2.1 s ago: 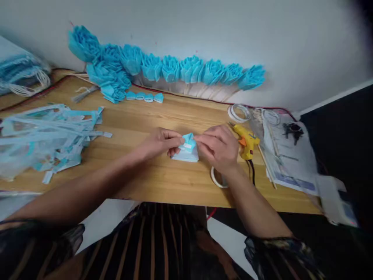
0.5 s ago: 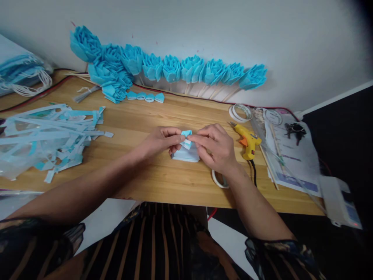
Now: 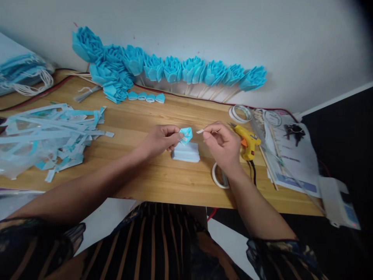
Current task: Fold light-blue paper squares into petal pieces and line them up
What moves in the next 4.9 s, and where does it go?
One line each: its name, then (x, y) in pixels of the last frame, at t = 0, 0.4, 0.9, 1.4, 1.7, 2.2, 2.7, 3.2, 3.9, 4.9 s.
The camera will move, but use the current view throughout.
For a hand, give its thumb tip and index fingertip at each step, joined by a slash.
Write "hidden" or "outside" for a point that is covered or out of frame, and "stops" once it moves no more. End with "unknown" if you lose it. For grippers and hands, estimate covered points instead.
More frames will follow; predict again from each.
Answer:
left hand: (185, 137)/(178, 143) (186, 135)/(179, 143) (190, 136)/(181, 146) (191, 144)/(188, 144) (188, 139)/(182, 142) (186, 142)/(179, 146) (188, 142)/(180, 146) (188, 141)/(182, 144) (188, 140)/(181, 142) (192, 142)/(186, 146)
right hand: (204, 133)/(202, 136) (196, 136)/(197, 139) (202, 134)/(191, 133) (206, 132)/(192, 130) (201, 134)/(190, 132) (198, 138)/(192, 139) (196, 140)/(188, 139) (195, 141)/(187, 140) (200, 136)/(195, 123) (195, 136)/(191, 125)

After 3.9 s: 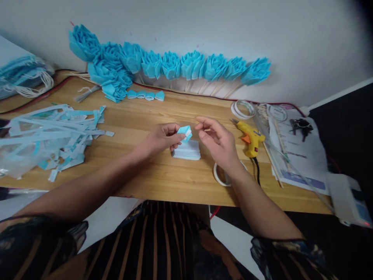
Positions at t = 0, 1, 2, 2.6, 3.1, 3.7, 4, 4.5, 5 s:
folded light-blue petal: (185, 134) (192, 135) (190, 135) (190, 137) (194, 140) (193, 136) (191, 134) (192, 136) (191, 133)
right hand: (200, 133)/(194, 120) (195, 134)/(191, 122) (190, 142)/(184, 124) (195, 132)/(190, 123) (196, 132)/(190, 125) (199, 128)/(191, 121) (195, 132)/(191, 121) (189, 141)/(186, 121) (191, 136)/(189, 119)

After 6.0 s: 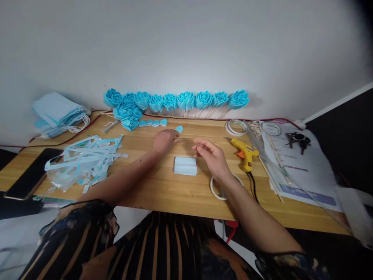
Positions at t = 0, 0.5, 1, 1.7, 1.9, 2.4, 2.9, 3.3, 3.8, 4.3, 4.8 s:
folded light-blue petal: (180, 129) (175, 126) (170, 124) stops
white-handled scissors: (222, 185) (222, 185) (222, 185) (221, 178) (222, 173) (219, 172) stops
left hand: (179, 138)/(177, 137) (173, 125)/(174, 126) (179, 144)/(182, 144) (185, 171)/(184, 164) (184, 171)/(184, 164) (182, 170)/(187, 159) (182, 169)/(184, 162) (183, 167)/(184, 163) (183, 169)/(185, 161) (183, 169)/(187, 156) (183, 162)/(185, 157)
right hand: (196, 146)/(193, 141) (199, 144)/(197, 140) (192, 152)/(189, 149) (213, 195)/(215, 178) (212, 187)/(214, 174) (200, 160)/(195, 156) (192, 153)/(190, 149) (233, 136)/(228, 132) (203, 160)/(202, 158) (191, 161)/(193, 162) (194, 157)/(191, 158)

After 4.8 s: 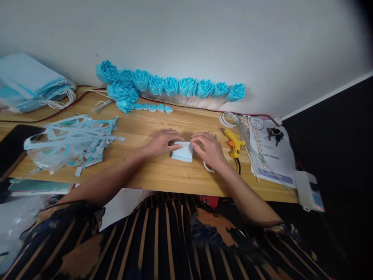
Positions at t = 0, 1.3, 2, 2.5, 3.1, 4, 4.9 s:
light-blue and white paper square: (183, 149) (180, 130) (173, 127) (174, 129) (175, 130) (176, 128) (179, 127)
left hand: (182, 147)/(184, 143) (181, 137)/(177, 142) (174, 124)/(174, 127) (174, 126)/(175, 128) (177, 129)/(177, 133) (176, 133)/(176, 127) (179, 131)/(174, 138)
right hand: (193, 143)/(190, 144) (189, 126)/(186, 127) (187, 129)/(187, 125) (185, 133)/(180, 133) (184, 133)/(183, 134) (182, 134)/(185, 120) (181, 136)/(179, 124)

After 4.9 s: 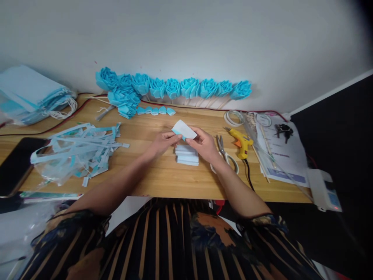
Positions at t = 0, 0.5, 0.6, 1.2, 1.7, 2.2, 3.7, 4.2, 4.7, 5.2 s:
light-blue and white paper square: (184, 131) (180, 129) (180, 130) (181, 130) (184, 131) (185, 133) (184, 142) (182, 140) (184, 142) (185, 142)
right hand: (185, 140)/(184, 128) (192, 140)/(184, 128) (189, 140)/(180, 133) (187, 139)/(186, 139) (188, 136)/(187, 125) (185, 141)/(183, 133) (191, 141)/(186, 142) (190, 139)/(186, 136) (185, 141)/(183, 137) (183, 143)/(180, 133)

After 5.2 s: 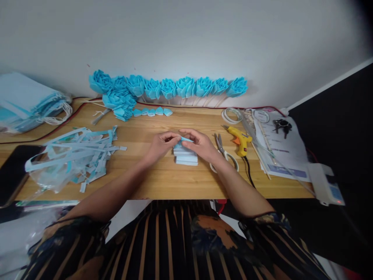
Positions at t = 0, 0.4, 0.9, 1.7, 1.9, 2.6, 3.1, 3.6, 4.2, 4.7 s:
light-blue and white paper square: (183, 142) (186, 137) (184, 136) (181, 132) (181, 132) (182, 134) (186, 134) stops
right hand: (181, 143)/(177, 133) (186, 137)/(185, 129) (186, 136)/(185, 129) (185, 138)/(186, 139) (186, 137)/(187, 139) (187, 134)/(184, 127) (187, 135)/(192, 140) (187, 135)/(192, 140) (187, 134)/(192, 140) (187, 135)/(189, 139)

